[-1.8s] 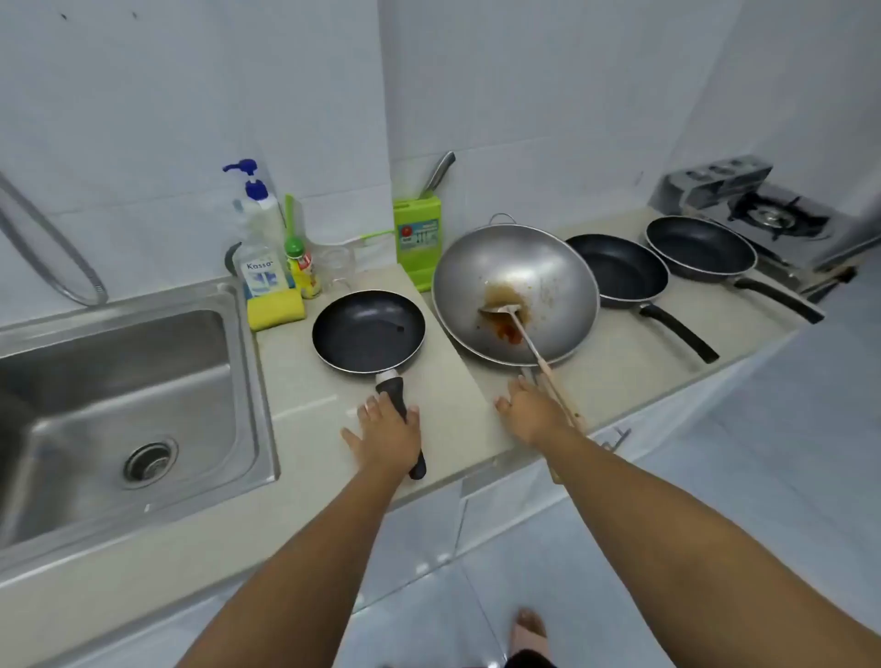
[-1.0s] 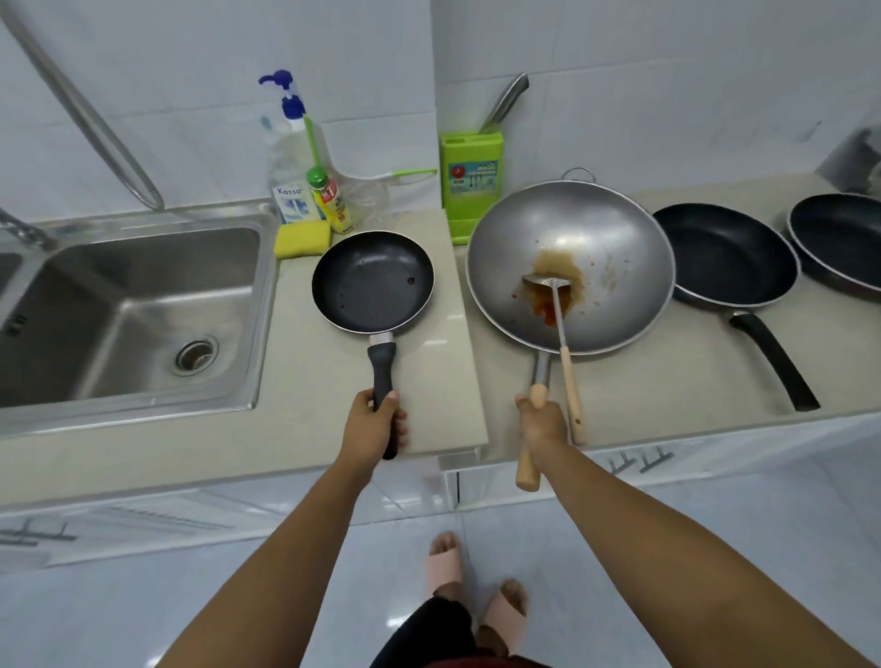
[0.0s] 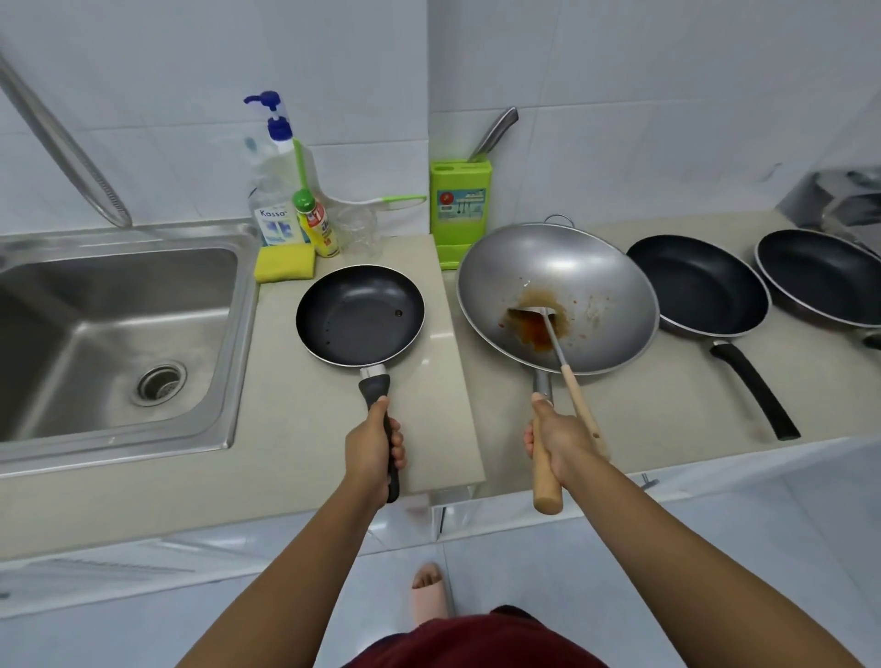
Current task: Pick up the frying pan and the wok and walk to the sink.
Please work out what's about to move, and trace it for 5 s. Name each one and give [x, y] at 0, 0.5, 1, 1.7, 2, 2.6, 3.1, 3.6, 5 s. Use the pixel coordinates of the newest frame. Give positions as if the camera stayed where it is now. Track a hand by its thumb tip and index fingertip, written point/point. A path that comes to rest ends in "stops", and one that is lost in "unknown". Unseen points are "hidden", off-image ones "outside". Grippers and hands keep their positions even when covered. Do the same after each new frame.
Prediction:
small black frying pan: [361, 318] [316, 359] outside hidden hidden hidden hidden hidden outside
steel wok with spatula: [557, 299] [554, 289] [357, 406] outside outside outside outside outside outside
left hand: [386, 400]/[394, 430] [377, 465]/[397, 500] outside outside outside outside outside unknown
right hand: [536, 392]/[527, 427] [562, 422]/[558, 466] [454, 543]/[464, 584] outside outside outside outside outside outside

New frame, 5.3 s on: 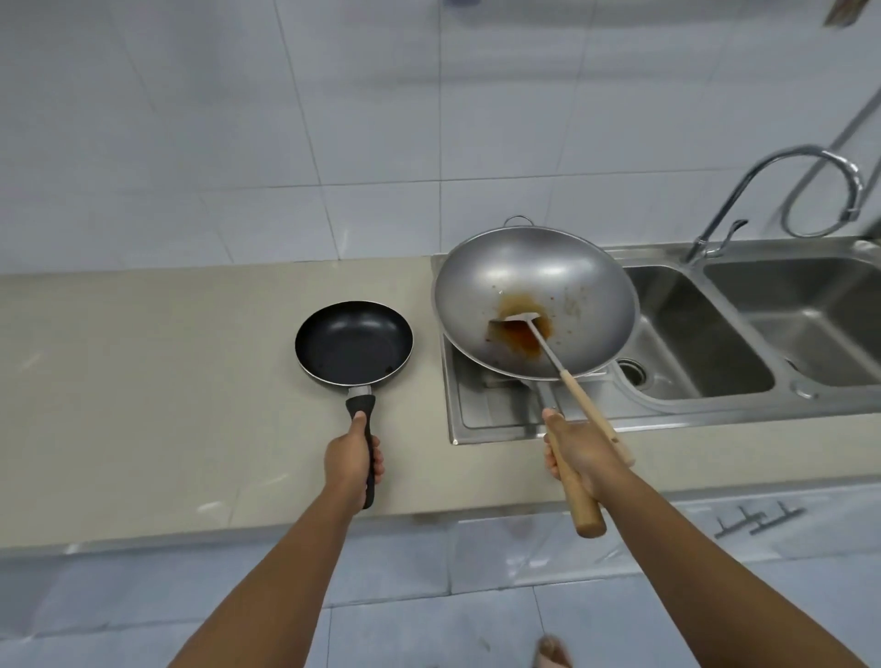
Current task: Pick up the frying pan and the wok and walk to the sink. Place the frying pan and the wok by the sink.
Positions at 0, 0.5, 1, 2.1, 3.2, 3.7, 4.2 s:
small black frying pan: [354, 346] [359, 341] [362, 345] [452, 364] hidden hidden hidden
steel wok with spatula: [535, 303] [531, 299] [535, 301] [610, 316] hidden hidden hidden
left hand: [362, 416]/[377, 447] [363, 409]/[378, 441] [363, 414]/[376, 442] [784, 492]/[748, 439] outside outside outside
right hand: [548, 411]/[543, 441] [541, 420]/[540, 436] [542, 428]/[545, 440] [852, 539]/[863, 514] outside outside outside

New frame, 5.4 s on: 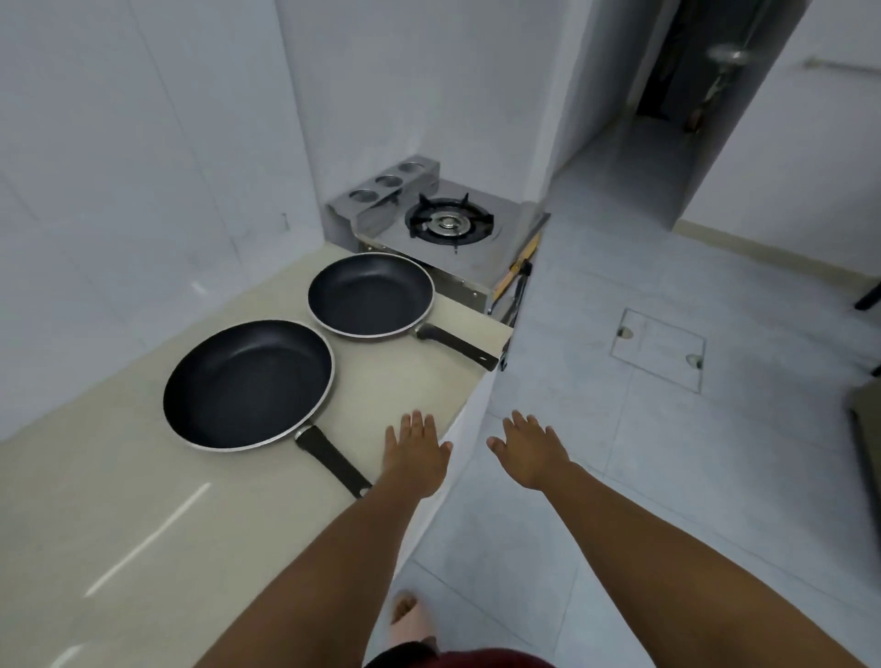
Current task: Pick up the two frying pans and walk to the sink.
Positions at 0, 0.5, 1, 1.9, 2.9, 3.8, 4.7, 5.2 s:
large black frying pan: [251, 386] [251, 386] [259, 381] [261, 404] outside hidden hidden hidden
large black frying pan: [372, 295] [372, 295] [379, 294] [378, 295] [292, 540] outside hidden hidden
left hand: [444, 439]/[424, 412] [376, 410]/[351, 395] [332, 449]/[311, 454] [327, 462]/[367, 491] outside unknown
right hand: [493, 435]/[507, 417] [442, 360]/[449, 341] [432, 341]/[448, 361] [430, 333]/[451, 356] [424, 477]/[449, 470] outside unknown

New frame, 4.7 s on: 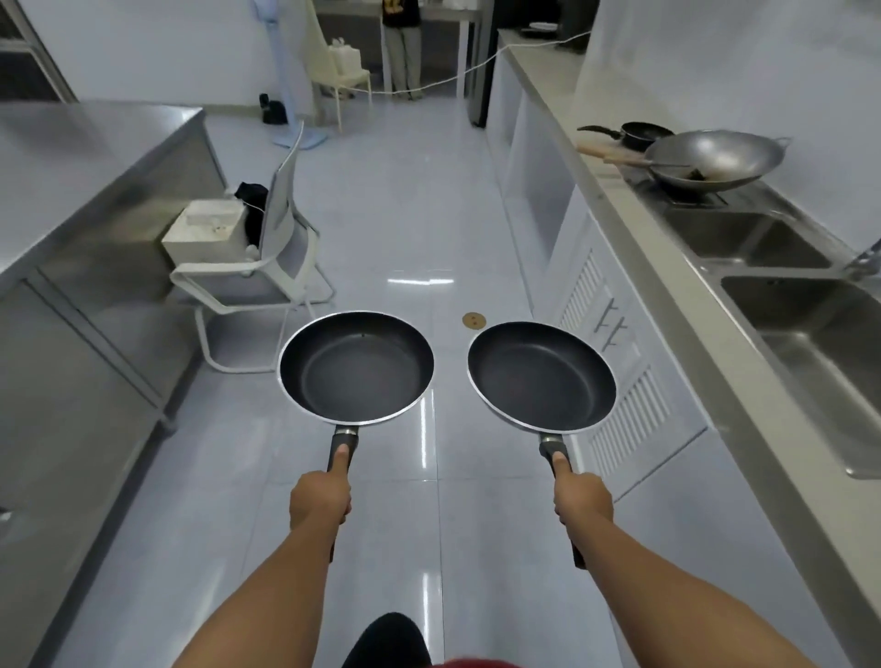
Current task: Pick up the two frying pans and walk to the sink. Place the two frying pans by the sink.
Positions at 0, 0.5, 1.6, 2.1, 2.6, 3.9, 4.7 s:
large black frying pan: [357, 368] [353, 248] [394, 120] [425, 75] [492, 56] [579, 70] [587, 71]
large black frying pan: [541, 377] [489, 260] [483, 127] [502, 85] [557, 67] [603, 91] [609, 91]
left hand: [340, 447]/[347, 496] [335, 295]/[338, 330] [382, 150]/[383, 172] [408, 102]/[405, 121] [470, 81]/[464, 98] [554, 84]/[541, 94] [563, 85]/[549, 93]
right hand: [558, 454]/[556, 498] [497, 311]/[492, 339] [487, 158]/[484, 179] [500, 116]/[494, 133] [545, 95]/[537, 116] [576, 106]/[565, 121] [582, 108]/[569, 119]

